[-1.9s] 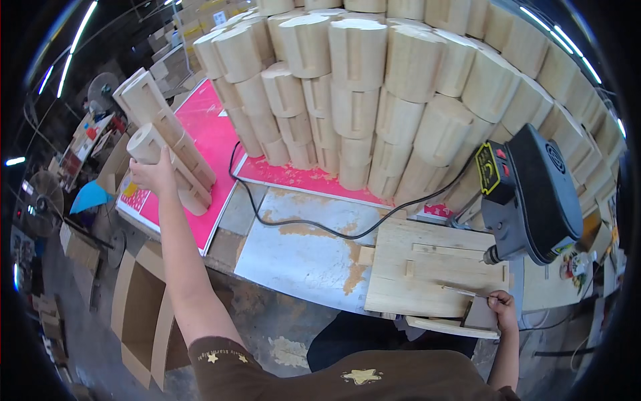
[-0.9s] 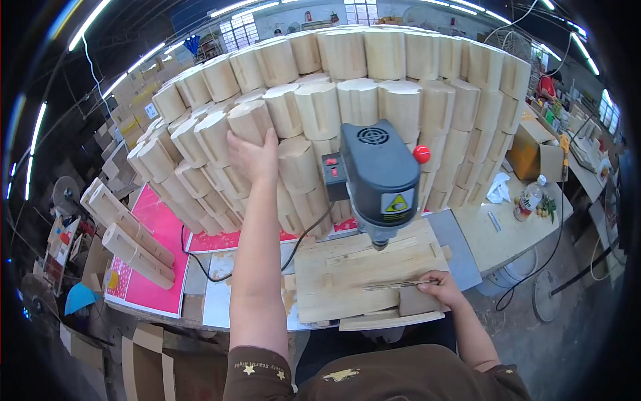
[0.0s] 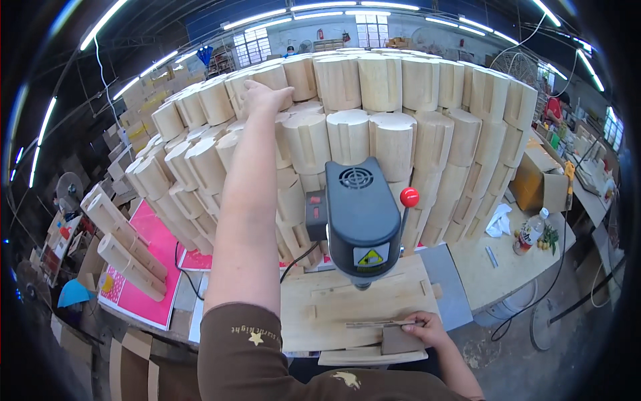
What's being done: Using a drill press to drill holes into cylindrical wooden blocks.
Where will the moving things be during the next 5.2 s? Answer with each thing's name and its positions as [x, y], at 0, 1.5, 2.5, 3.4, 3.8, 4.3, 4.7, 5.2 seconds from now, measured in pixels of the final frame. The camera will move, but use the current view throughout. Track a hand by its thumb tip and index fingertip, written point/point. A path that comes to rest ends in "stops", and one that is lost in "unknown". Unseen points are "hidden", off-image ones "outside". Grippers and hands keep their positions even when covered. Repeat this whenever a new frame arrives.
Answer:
cylindrical wooden block: hidden [319, 331] [360, 319] [351, 298] [353, 297] [354, 298] [357, 296] [373, 294]
wooden drilling jig: [397, 337] [388, 319] [398, 315] [389, 291] [394, 291] [392, 292] [396, 290] [411, 288]
drill press feed lever with red knob: [408, 200] hidden hidden [411, 206] [400, 261] [404, 278] [398, 246] [401, 259]
left hand: [289, 90]/[249, 86] [310, 350]/[316, 312] [352, 342]/[335, 318] [337, 323]/[333, 303] [338, 322]/[333, 304] [337, 323]/[332, 304] [342, 322]/[337, 304] [352, 320]/[347, 301]
right hand: [403, 330]/[404, 322] [410, 311]/[409, 300] [407, 313]/[415, 295] [430, 196]/[428, 184] [426, 236]/[424, 231] [401, 289]/[400, 286] [418, 209]/[417, 215] [421, 234]/[421, 238]

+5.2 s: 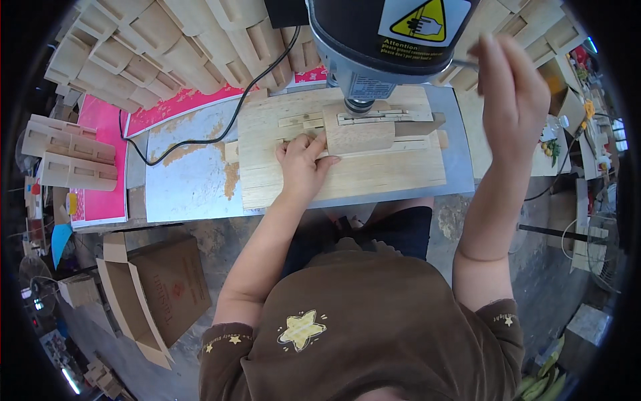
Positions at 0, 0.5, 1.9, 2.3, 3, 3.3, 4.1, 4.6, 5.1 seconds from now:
cylindrical wooden block: [359, 128] [358, 128] [270, 181] [295, 182] [352, 133] [332, 127] stops
wooden drilling jig: [409, 128] [401, 126] [383, 171] [384, 170] [401, 137] [382, 126] stops
drill press feed lever with red knob: [471, 65] [426, 106] hidden hidden hidden hidden [467, 29] [464, 61] [438, 105]
left hand: [330, 162]/[324, 136] [333, 160]/[328, 133] [246, 172]/[249, 186] [274, 168]/[277, 186] [340, 183]/[317, 146] [325, 168]/[303, 134] [317, 162]/[304, 137] stops
right hand: [468, 48]/[463, 56] [409, 127]/[408, 121] [413, 167]/[410, 150] [412, 169]/[408, 154] [410, 139]/[411, 117] [394, 127]/[393, 104] [473, 10]/[466, 5] [476, 45]/[470, 48] [431, 128]/[433, 121]

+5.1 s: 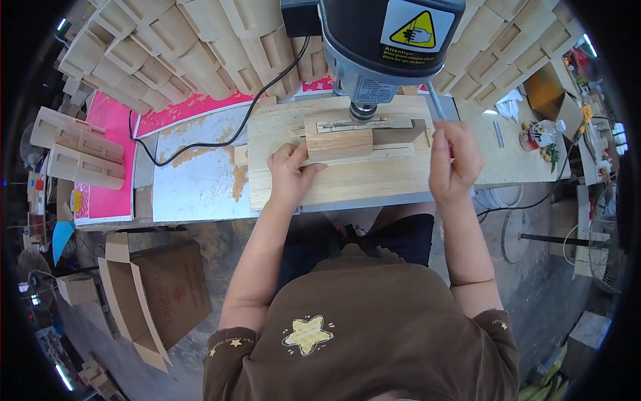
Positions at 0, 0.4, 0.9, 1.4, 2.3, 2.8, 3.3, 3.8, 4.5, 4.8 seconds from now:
cylindrical wooden block: [339, 136] [339, 137] [362, 133] [363, 134] [360, 134] [305, 171] [299, 190] [355, 169] [344, 134] [346, 134]
wooden drilling jig: [390, 135] [389, 135] [410, 133] [408, 134] [408, 134] [381, 171] [383, 179] [401, 172] [392, 134] [396, 135]
drill press feed lever with red knob: [439, 110] [433, 111] [458, 12] [432, 114] [453, 12] hidden hidden hidden hidden [476, 10]
left hand: [321, 170]/[312, 142] [321, 169]/[313, 142] [346, 165]/[338, 138] [342, 166]/[334, 142] [348, 160]/[337, 139] [283, 198]/[275, 179] [276, 181]/[275, 200] [336, 200]/[323, 174] [322, 168]/[313, 142] [323, 168]/[317, 141]
right hand: [432, 132]/[434, 126] [426, 127]/[427, 127] outside/[451, 3] [424, 131]/[422, 128] [443, 18]/[428, 20] [404, 170]/[406, 155] [408, 177]/[407, 159] [405, 172]/[407, 153] [410, 114]/[416, 90] outside

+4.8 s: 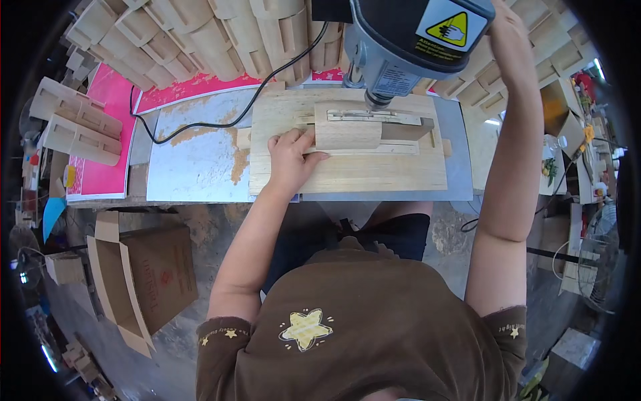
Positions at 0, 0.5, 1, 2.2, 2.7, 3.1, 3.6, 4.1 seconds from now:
cylindrical wooden block: [348, 126] [345, 128] [347, 126] [374, 125] [378, 126] [372, 126] [258, 165] [251, 162]
wooden drilling jig: [398, 131] [393, 131] [393, 131] [407, 131] [419, 132] [413, 131] [385, 168] [365, 174]
drill press feed lever with red knob: [491, 18] [454, 98] [434, 103] [432, 103] [489, 16] hidden hidden hidden
left hand: [322, 158]/[318, 131] [320, 156]/[316, 133] [320, 158]/[313, 133] [341, 155]/[335, 130] [343, 155]/[337, 131] [348, 152]/[337, 130] [240, 167]/[236, 174] [239, 171]/[230, 171]
right hand: outside [463, 109]/[458, 102] [422, 127]/[421, 112] [421, 129]/[419, 117] outside/[467, 3] [430, 89]/[422, 86] [399, 164]/[405, 145] [390, 171]/[394, 151]

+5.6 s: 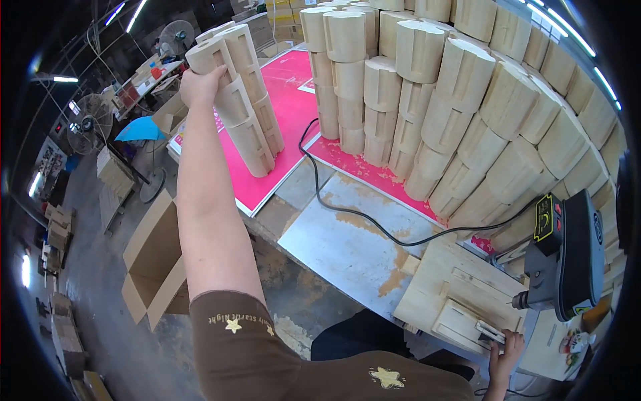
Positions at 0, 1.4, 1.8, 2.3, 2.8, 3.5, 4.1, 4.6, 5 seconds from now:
cylindrical wooden block: [461, 72] [461, 72] [461, 72] [461, 72] [461, 72] [485, 84] [483, 199] [436, 314] [441, 313]
cylindrical wooden block: [251, 148] [250, 137] stops
wooden drilling jig: [479, 332] [486, 336] [486, 339] [481, 336] [465, 362] [480, 342] [478, 347] [486, 336] [487, 338]
left hand: [226, 67]/[202, 71] [290, 140]/[246, 160] [283, 139]/[241, 153] [287, 156]/[253, 155] [378, 84]/[339, 55] [503, 115]/[464, 78] [493, 219]/[474, 169] [451, 321]/[447, 298] [457, 318]/[456, 298]
right hand: [493, 345]/[505, 333] [497, 346]/[510, 336] [498, 348]/[510, 339] [492, 350]/[507, 339] [479, 368]/[492, 352] [487, 351]/[502, 339] [487, 354]/[502, 342] [495, 339]/[506, 327] [495, 342]/[506, 329]

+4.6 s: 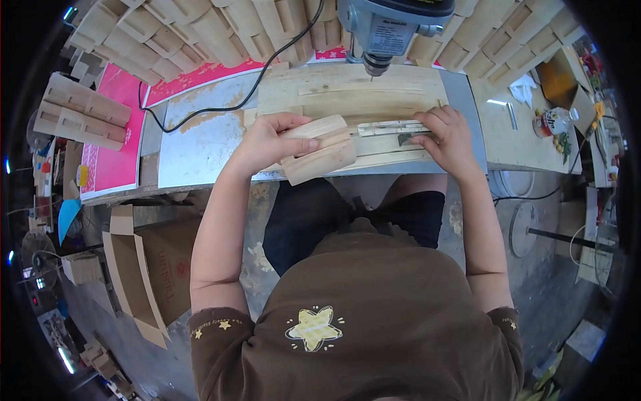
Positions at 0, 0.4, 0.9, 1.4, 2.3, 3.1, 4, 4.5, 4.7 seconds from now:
cylindrical wooden block: [317, 149] [326, 145] [336, 144] [367, 139] [349, 106] [350, 107] [373, 104] stops
wooden drilling jig: [397, 140] [400, 142] [398, 143] [417, 147] [402, 107] [404, 107] [424, 107] [423, 108] [418, 108]
drill press feed lever with red knob: outside outside outside outside outside [451, 67] outside [451, 67] [440, 77]
left hand: [317, 144]/[309, 125] [327, 138]/[323, 120] [337, 132]/[332, 117] [354, 169]/[332, 135] [333, 138]/[323, 111] [333, 138]/[325, 110] [354, 135]/[346, 110] stops
right hand: [415, 139]/[416, 118] [418, 142]/[419, 121] [414, 144]/[413, 121] [425, 152]/[444, 124] [476, 8]/outside [452, 98]/[451, 84] outside [451, 97]/[449, 87] [426, 105]/[427, 93]

